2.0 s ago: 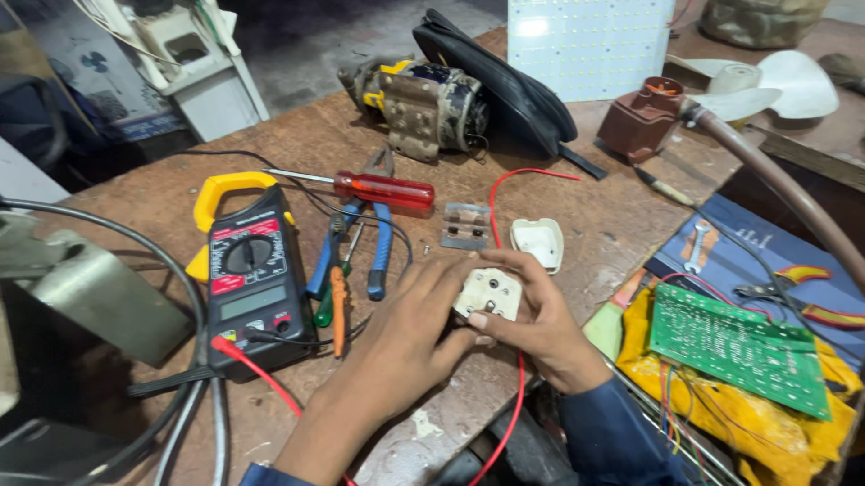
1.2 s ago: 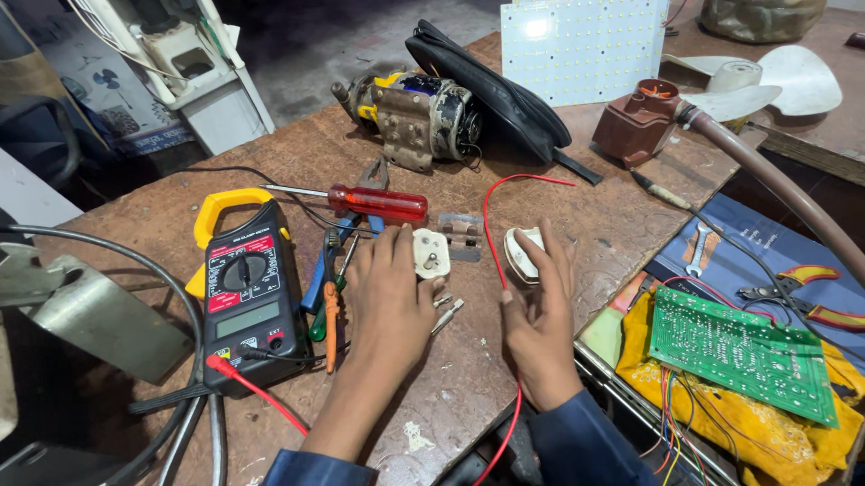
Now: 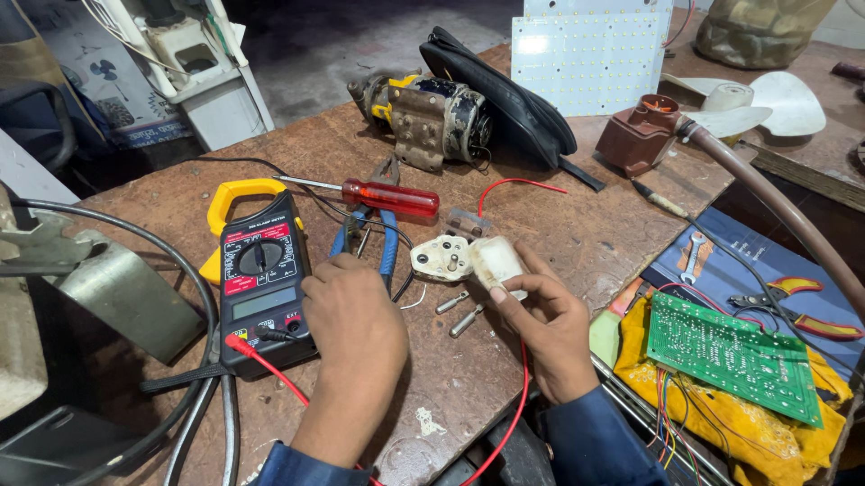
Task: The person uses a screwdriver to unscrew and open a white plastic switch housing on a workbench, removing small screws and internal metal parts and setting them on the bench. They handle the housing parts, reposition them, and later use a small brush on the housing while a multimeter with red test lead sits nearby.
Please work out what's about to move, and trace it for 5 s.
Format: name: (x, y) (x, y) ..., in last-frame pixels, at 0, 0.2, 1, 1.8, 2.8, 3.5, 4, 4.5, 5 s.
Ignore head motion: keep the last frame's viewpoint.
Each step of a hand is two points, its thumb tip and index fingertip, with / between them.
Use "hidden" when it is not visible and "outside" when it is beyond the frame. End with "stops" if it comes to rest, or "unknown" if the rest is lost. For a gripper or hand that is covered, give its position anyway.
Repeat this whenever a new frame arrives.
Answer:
white plastic housing cover: (496, 266) (511, 259) (520, 252) (546, 255) (549, 288) (546, 290) (551, 288) (545, 290) (542, 292)
orange and grey toothbrush: (347, 250) (371, 248) (482, 241) (507, 267) (516, 283) (512, 283) (548, 314) (525, 289) (515, 287)
left hand: (361, 288)/(340, 270) (367, 286)/(342, 268) (471, 280)/(457, 272) (492, 311)/(489, 281) (497, 315)/(512, 287) (494, 318)/(501, 289) (522, 346)/(534, 320) (502, 332)/(516, 300) (496, 328)/(505, 296)
right hand: (502, 297)/(505, 288) (532, 282)/(531, 278) (554, 258)/(522, 243) (587, 250)/(544, 237) (580, 258)/(543, 253) (580, 257)/(533, 252) (583, 262)/(538, 253) (580, 266)/(538, 256) (572, 265)/(532, 257)

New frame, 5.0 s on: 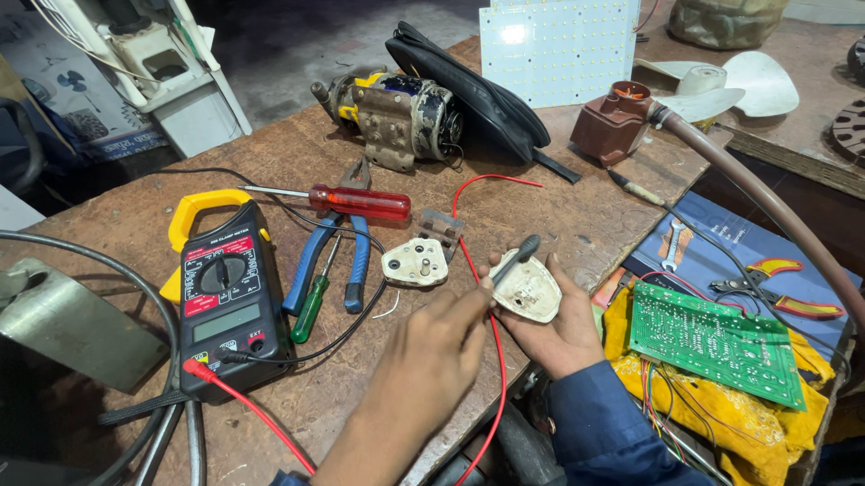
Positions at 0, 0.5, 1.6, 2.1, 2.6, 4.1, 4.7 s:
white plastic housing cover: (526, 286) (522, 287) (533, 283) (533, 284) (532, 280) (542, 290) (516, 271)
orange and grey toothbrush: (489, 286) (499, 292) (510, 326) (473, 317) (453, 299) (484, 304) (485, 302)
left hand: (477, 327)/(485, 294) (489, 330)/(497, 298) (490, 356)/(504, 328) (451, 347)/(452, 325) (439, 326)/(446, 299) (466, 341)/(479, 298) (456, 353)/(484, 290)
right hand: (554, 257)/(514, 251) (547, 257)/(509, 255) (583, 269)/(520, 244) (584, 273)/(522, 249) (588, 265)/(520, 244) (597, 265)/(534, 274) (549, 226)/(508, 249)

